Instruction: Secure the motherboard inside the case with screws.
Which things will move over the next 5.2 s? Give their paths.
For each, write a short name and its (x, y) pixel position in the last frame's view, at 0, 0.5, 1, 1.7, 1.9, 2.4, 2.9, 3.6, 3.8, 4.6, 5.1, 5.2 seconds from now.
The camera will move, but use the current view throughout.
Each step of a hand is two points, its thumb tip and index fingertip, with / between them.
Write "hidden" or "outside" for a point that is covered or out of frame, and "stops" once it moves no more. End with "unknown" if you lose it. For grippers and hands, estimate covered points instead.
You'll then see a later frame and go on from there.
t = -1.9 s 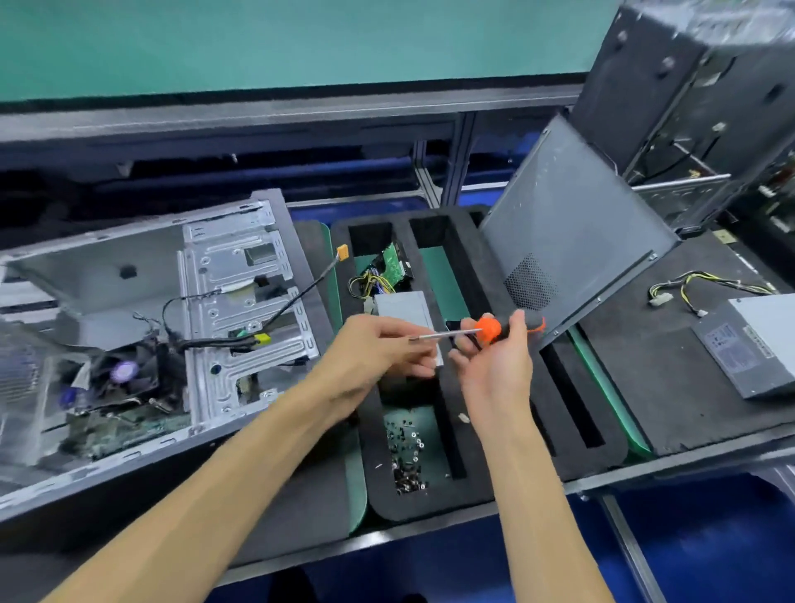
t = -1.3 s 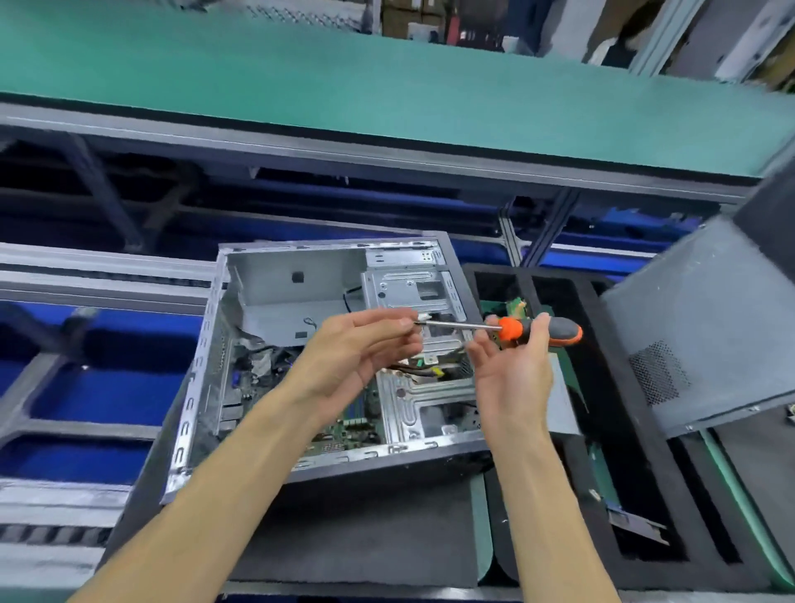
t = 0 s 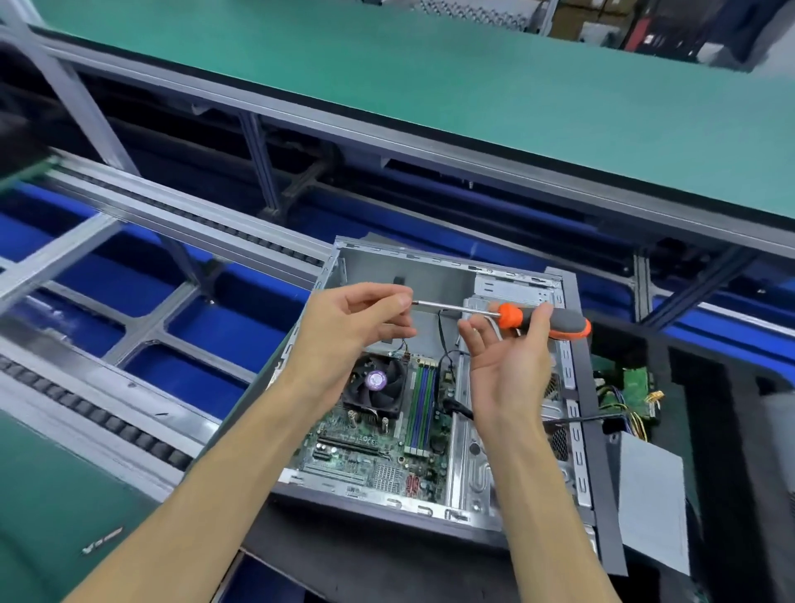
orange and black screwdriver: (519, 317) (519, 338) (516, 321) (347, 364) (332, 374) (339, 369) (322, 386) (310, 388) (303, 387) (298, 375) (296, 369) (297, 366)
small metal screw: (412, 301) (416, 311) (397, 307) hidden hidden hidden hidden hidden hidden hidden hidden hidden
left hand: (406, 301)/(411, 297) (411, 306)/(414, 310) (343, 293)/(354, 298) (304, 347)/(300, 327) (304, 346)/(300, 328) (303, 347)/(298, 329) (304, 347)/(298, 328) (304, 347)/(299, 327) (298, 336)/(299, 329) (325, 372)/(284, 349) (321, 364)/(282, 348) (311, 362)/(295, 352)
right hand: (541, 301)/(502, 310) (540, 323)/(502, 325) (537, 307)/(500, 315) (323, 378)/(338, 365) (309, 390)/(326, 375) (317, 383)/(328, 367) (298, 401)/(315, 384) (290, 408)/(304, 387) (283, 412)/(299, 386) (278, 410)/(294, 395) (287, 401)/(299, 378) (284, 402)/(292, 376)

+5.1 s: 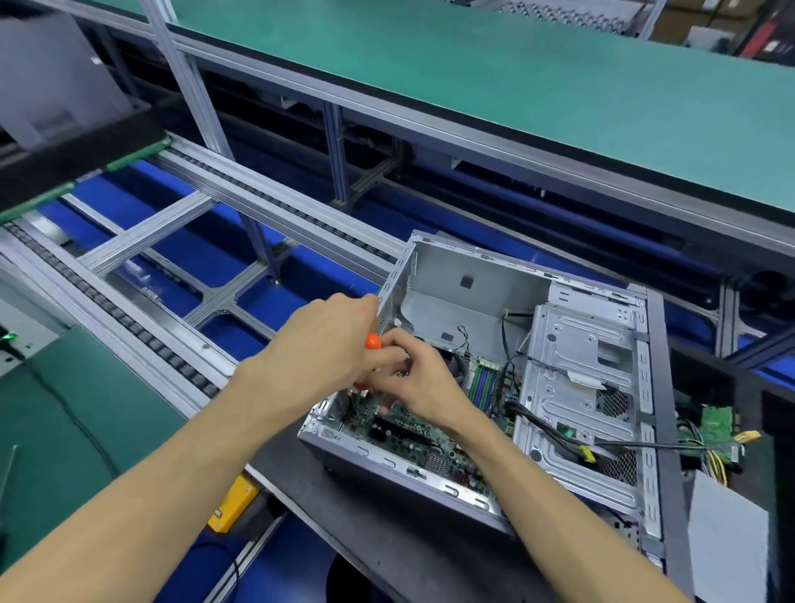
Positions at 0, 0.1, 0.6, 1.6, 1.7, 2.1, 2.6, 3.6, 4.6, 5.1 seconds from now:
orange and black screwdriver: (371, 348) (372, 346) (374, 356) (372, 359) (365, 371) (365, 375) (372, 367) (365, 374) (434, 318) outside
left hand: (397, 346)/(362, 327) (387, 343)/(373, 332) (374, 355)/(389, 345) (379, 356)/(379, 338) (394, 338)/(355, 322) (389, 344)/(356, 329) (374, 358)/(374, 349) (381, 336)/(357, 316) (447, 309)/(419, 299) (730, 489)/(730, 504)
right hand: (359, 377)/(371, 357) (357, 378)/(365, 355) (368, 372)/(367, 355) (359, 380)/(362, 358) (357, 379)/(361, 358) (355, 382)/(357, 368) (354, 385)/(358, 373) (353, 382)/(348, 366) (421, 317)/(421, 313) outside

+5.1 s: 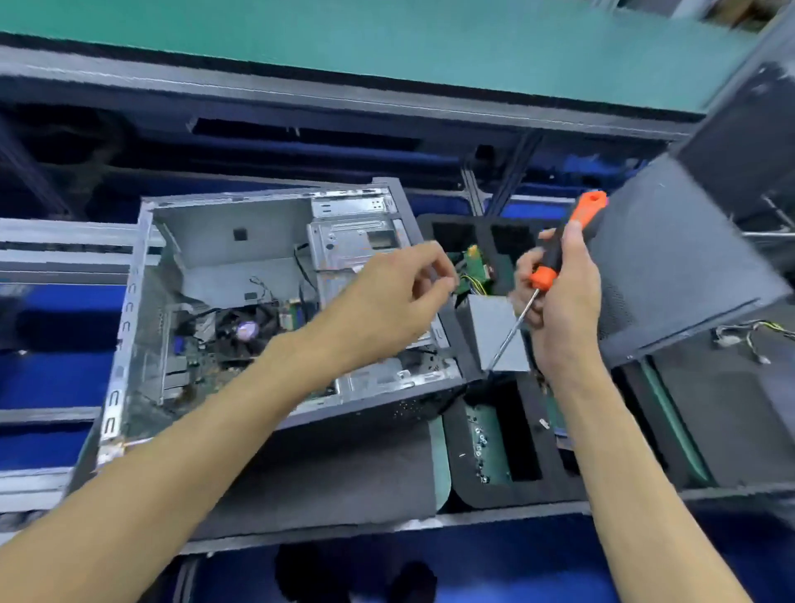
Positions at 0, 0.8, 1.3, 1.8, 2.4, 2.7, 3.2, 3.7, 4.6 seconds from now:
orange and black screwdriver: (549, 267) (610, 406) (614, 404) (617, 366) (504, 283) (420, 262) (383, 257) (402, 252) (403, 244)
small metal screw: hidden hidden hidden hidden hidden (302, 290) (259, 290) (292, 279) (300, 258)
left hand: (451, 280)/(455, 290) (493, 432)/(495, 430) (484, 437)/(482, 434) (558, 386)/(562, 387) (415, 303)/(418, 299) (290, 295)/(303, 288) (254, 298)/(258, 289) (286, 280)/(292, 284) (293, 248)/(302, 260)
right hand: (570, 221)/(540, 241) (622, 380)/(605, 382) (626, 379)/(610, 378) (641, 339)/(614, 355) (531, 255)/(504, 274) (445, 235)/(421, 254) (402, 226)/(390, 238) (423, 226)/(409, 234) (424, 220)/(407, 230)

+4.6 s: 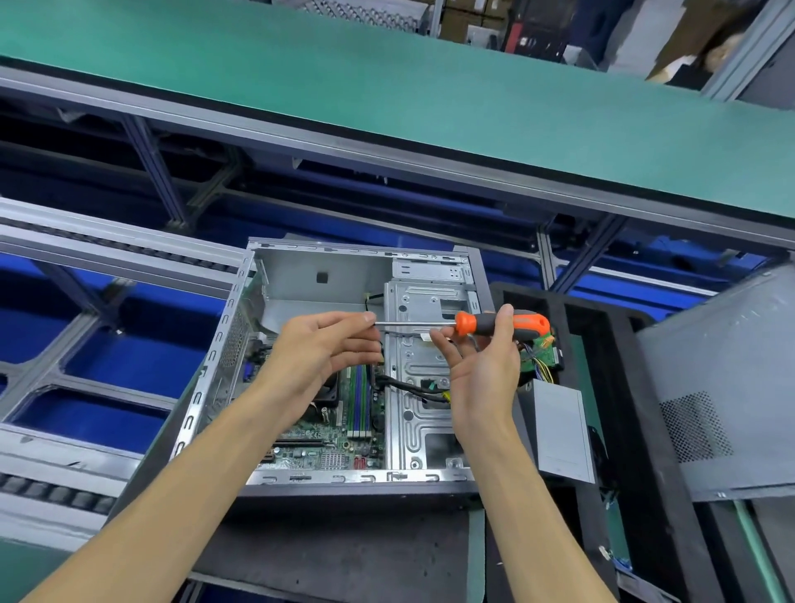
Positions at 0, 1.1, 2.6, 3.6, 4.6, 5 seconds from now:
orange and black screwdriver: (476, 323) (261, 373) (227, 405) (222, 401) (209, 408) (212, 398)
left hand: (372, 315)/(376, 324) (218, 357)/(219, 343) (217, 355)/(219, 345) (253, 387)/(215, 389) (235, 392)/(196, 381) (237, 389)/(197, 380)
right hand: (503, 305)/(481, 308) (244, 387)/(257, 378) (220, 428)/(218, 411) (212, 447)/(210, 413) (206, 440)/(222, 403) (203, 434)/(206, 400)

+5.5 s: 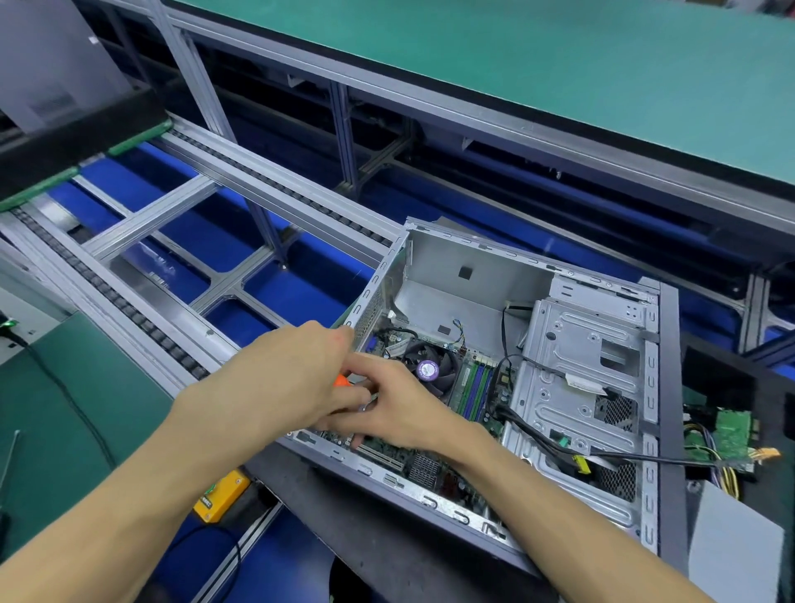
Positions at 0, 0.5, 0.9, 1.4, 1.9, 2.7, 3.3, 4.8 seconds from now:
orange and black screwdriver: (340, 384) (345, 403) (336, 392) (340, 391) (345, 388) (355, 385) (539, 387) (587, 505)
left hand: (363, 389)/(341, 368) (344, 423)/(359, 398) (344, 398)/(335, 381) (353, 388)/(341, 377) (344, 378)/(333, 369) (384, 350)/(365, 363) (378, 316)/(376, 298) (355, 374)/(345, 332)
right hand: (318, 417)/(318, 381) (321, 431)/(334, 417) (319, 424)/(323, 396) (322, 425)/(327, 391) (324, 418)/(323, 391) (338, 404)/(340, 379) (491, 359)/(495, 371) (546, 494)/(586, 531)

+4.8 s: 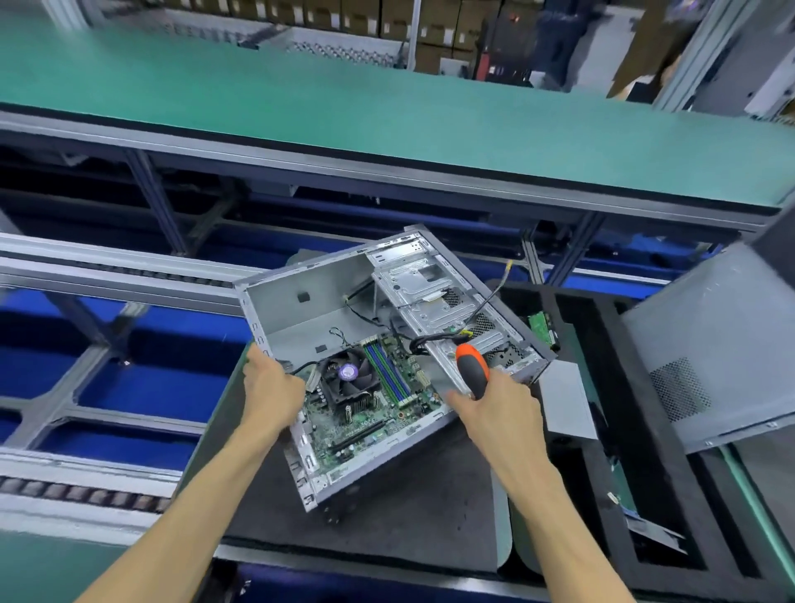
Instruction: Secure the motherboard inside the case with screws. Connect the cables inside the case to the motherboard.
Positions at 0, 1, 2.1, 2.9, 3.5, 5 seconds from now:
orange and black screwdriver: (472, 370) (489, 334) (507, 426) (524, 453) hidden hidden
black cable bundle with yellow connectors: (447, 337) (447, 337) (447, 337) (447, 337) (429, 246) (451, 260)
left hand: (282, 384)/(258, 355) (353, 365)/(324, 399) (487, 366)/(463, 394) (395, 293)/(367, 295) (428, 292)/(427, 278) (435, 298)/(431, 306)
right hand: (452, 388)/(480, 396) (477, 364)/(495, 348) (495, 427)/(509, 431) (478, 293)/(471, 309) (431, 300)/(432, 305) (460, 292)/(456, 300)

